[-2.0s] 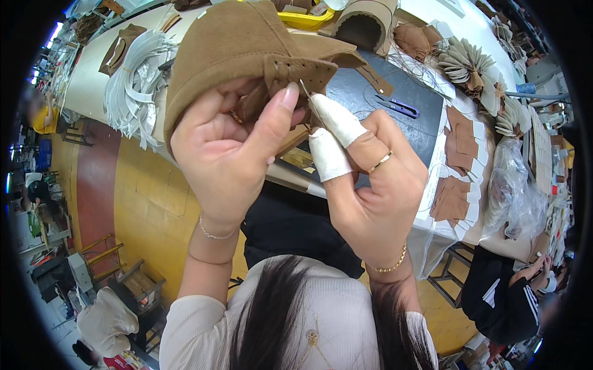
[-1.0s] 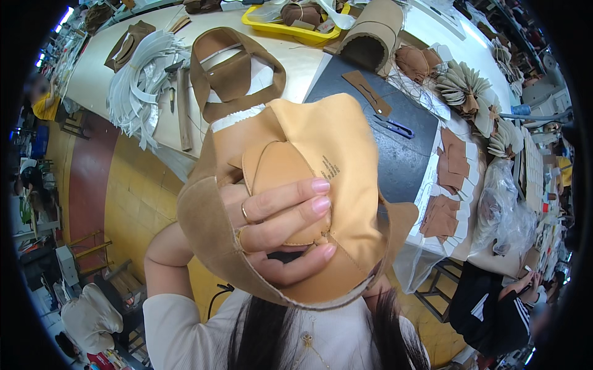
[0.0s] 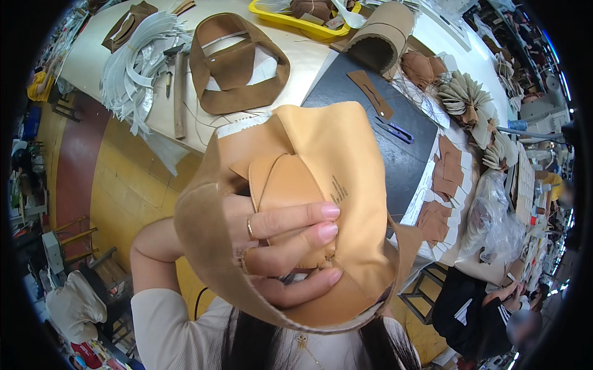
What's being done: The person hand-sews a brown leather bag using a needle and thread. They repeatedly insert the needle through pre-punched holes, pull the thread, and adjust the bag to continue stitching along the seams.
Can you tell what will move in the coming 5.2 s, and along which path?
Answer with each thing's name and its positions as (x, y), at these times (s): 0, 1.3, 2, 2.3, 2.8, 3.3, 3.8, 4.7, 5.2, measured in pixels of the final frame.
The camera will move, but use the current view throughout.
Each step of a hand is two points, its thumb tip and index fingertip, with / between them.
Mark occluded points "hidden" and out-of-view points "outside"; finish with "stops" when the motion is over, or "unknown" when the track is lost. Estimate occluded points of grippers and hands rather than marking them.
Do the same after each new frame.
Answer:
brown suede leather piece with tan lining: (295, 215) (315, 122) (325, 136) (321, 133) (307, 133) (276, 160) (301, 194) (289, 156) (289, 168)
sewing needle with brown thread: hidden (318, 162) (297, 177) (294, 177) (296, 189) hidden hidden hidden hidden
left hand: (291, 249)/(330, 276) (288, 153)/(303, 126) (256, 151)/(292, 148) (260, 149)/(290, 142) (233, 182)/(268, 137) (288, 212)/(312, 178) (294, 239)/(327, 254) (291, 201)/(316, 200) (267, 187)/(288, 161)
right hand: (325, 207)/(337, 194) (315, 188)/(344, 152) (290, 208)/(316, 181) (289, 211)/(314, 182) (291, 215)/(320, 191) (307, 206)/(313, 192) (314, 218)/(330, 201) (421, 202)/(456, 167) (344, 202)/(343, 166)

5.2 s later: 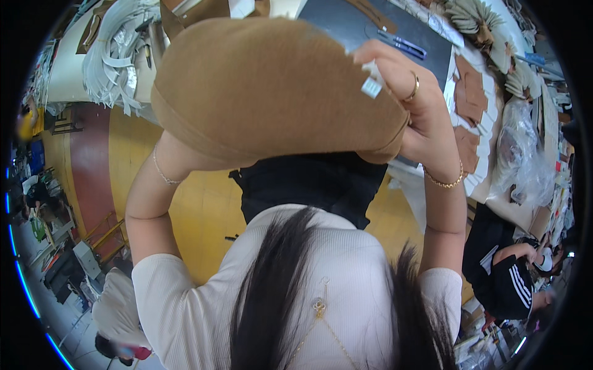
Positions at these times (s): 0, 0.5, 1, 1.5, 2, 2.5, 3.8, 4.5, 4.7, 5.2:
brown suede leather piece with tan lining: (278, 92) (332, 68) (305, 82) (130, 77) (85, 134) (80, 131) (145, 142) (113, 152) (122, 149) (133, 146)
sewing needle with brown thread: hidden hidden (476, 64) hidden hidden hidden (168, 221) (186, 231) (192, 228) (202, 221)
left hand: (264, 122)/(278, 87) (322, 105)/(340, 78) (319, 116)/(318, 89) (96, 92)/(112, 78) (59, 146)/(63, 144) (58, 141)/(64, 133) (113, 225)/(116, 231) (92, 245)/(119, 246) (105, 238)/(122, 239) (114, 238)/(131, 238)
right hand: (351, 120)/(337, 73) (390, 88)/(407, 39) (505, 65)/(503, 54) (553, 139)/(554, 134) (551, 153)/(552, 154) (553, 123)/(556, 120) (255, 254)/(207, 242) (270, 264)/(198, 240) (272, 260)/(209, 237) (266, 249)/(209, 230)

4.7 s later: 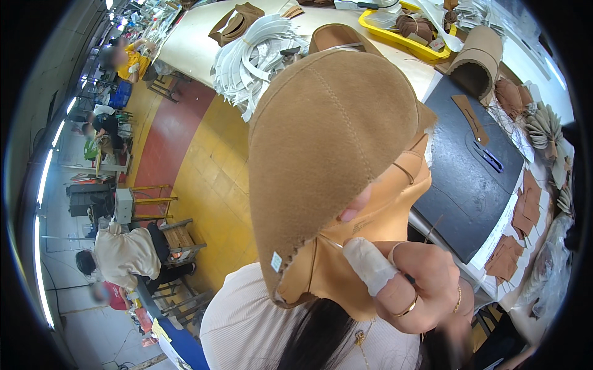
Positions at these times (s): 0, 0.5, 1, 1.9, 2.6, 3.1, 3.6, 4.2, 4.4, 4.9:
brown suede leather piece with tan lining: (334, 171) (340, 174) (413, 197) (440, 200) (445, 203) (374, 162) (370, 170) (409, 206) (417, 202) (434, 208)
sewing needle with brown thread: (333, 243) (344, 241) hidden hidden hidden (336, 221) hidden hidden hidden hidden
left hand: (285, 219)/(283, 226) (290, 223)/(290, 229) (390, 183)/(389, 175) (415, 249)/(427, 198) (416, 233)/(427, 183) (331, 227)/(353, 185) (337, 238)/(368, 217) (364, 237)/(398, 210) (381, 241)/(417, 207) (409, 246)/(445, 214)
right hand: (369, 286)/(358, 252) (371, 277)/(362, 248) (416, 225)/(416, 206) (432, 221)/(421, 185) (429, 222)/(437, 186) (357, 255)/(363, 225) (329, 250)/(347, 227) (394, 245)/(400, 230) (411, 233)/(418, 214) (418, 234)/(428, 201)

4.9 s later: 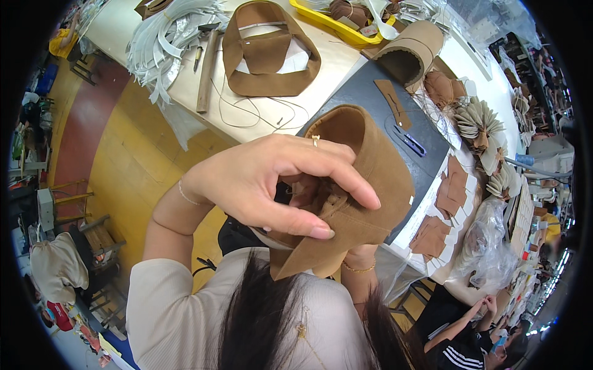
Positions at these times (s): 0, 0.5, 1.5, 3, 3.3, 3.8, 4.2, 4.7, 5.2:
brown suede leather piece with tan lining: (350, 196) (354, 188) (348, 192) (350, 219) (352, 223) (360, 219) (361, 215) (357, 214) (352, 219)
left hand: (324, 239)/(365, 202) (330, 235)/(370, 203) (325, 235)/(368, 206) (323, 221)/(370, 188) (328, 215)/(364, 186) (325, 218)/(365, 187) (317, 224)/(366, 188) (326, 226)/(393, 202) (326, 222)/(386, 199)
right hand: (333, 220)/(342, 184) (337, 219)/(344, 175) (336, 224)/(340, 181) (344, 228)/(336, 191) (343, 238)/(336, 200) (330, 244)/(336, 202) (329, 245)/(344, 203) (326, 245)/(346, 205) (329, 219)/(334, 179)

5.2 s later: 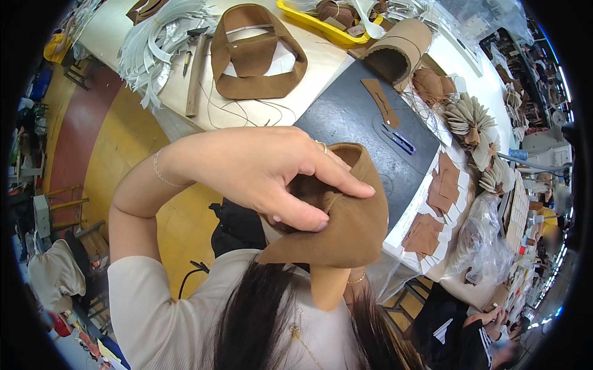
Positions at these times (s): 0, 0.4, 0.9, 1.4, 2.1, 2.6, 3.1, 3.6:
brown suede leather piece with tan lining: (335, 217) (340, 214) (304, 116) (294, 145) (292, 143) (294, 145) (283, 163) (103, 68)
left hand: (309, 220)/(370, 196) (314, 204)/(364, 172) (305, 119)/(332, 83) (290, 120)/(295, 101) (303, 147)/(310, 132) (300, 136)/(302, 121) (275, 136)/(275, 126) (93, 53)/(92, 48)
right hand: (314, 218)/(319, 179) (332, 198)/(334, 166) (328, 163)/(347, 141) (343, 150)/(357, 134) (329, 155)/(331, 147) (311, 145)/(320, 136) (509, 184)/(511, 173) (502, 259)/(507, 247)

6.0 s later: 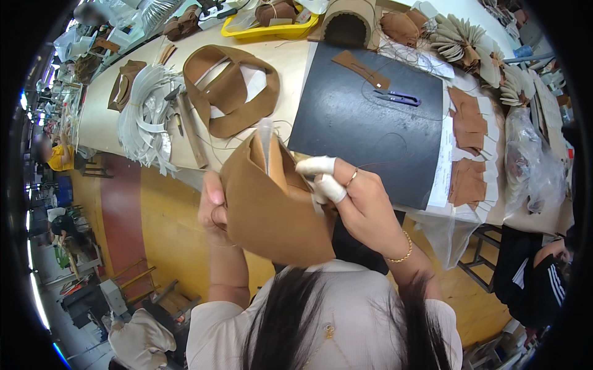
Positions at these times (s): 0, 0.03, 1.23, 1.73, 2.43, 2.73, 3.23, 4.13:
brown suede leather piece with tan lining: (273, 203) (274, 206) (278, 176) (251, 195) (259, 131) (270, 139) (301, 162) (280, 192)
sewing needle with brown thread: hidden hidden hidden hidden hidden (330, 142) (440, 57) (422, 79)
left hand: (238, 218)/(220, 196) (231, 219)/(214, 197) (276, 239)/(259, 226) (215, 177)/(139, 147) (275, 147)/(258, 109) (283, 152)/(286, 131) (324, 189)/(321, 169) (301, 208)/(301, 187)
right hand: (320, 191)/(305, 171) (317, 194)/(301, 176) (325, 174)/(315, 153) (341, 223)/(333, 210) (298, 166)/(305, 149) (330, 138)/(317, 134) (486, 49)/(446, 58) (437, 59)/(411, 66)

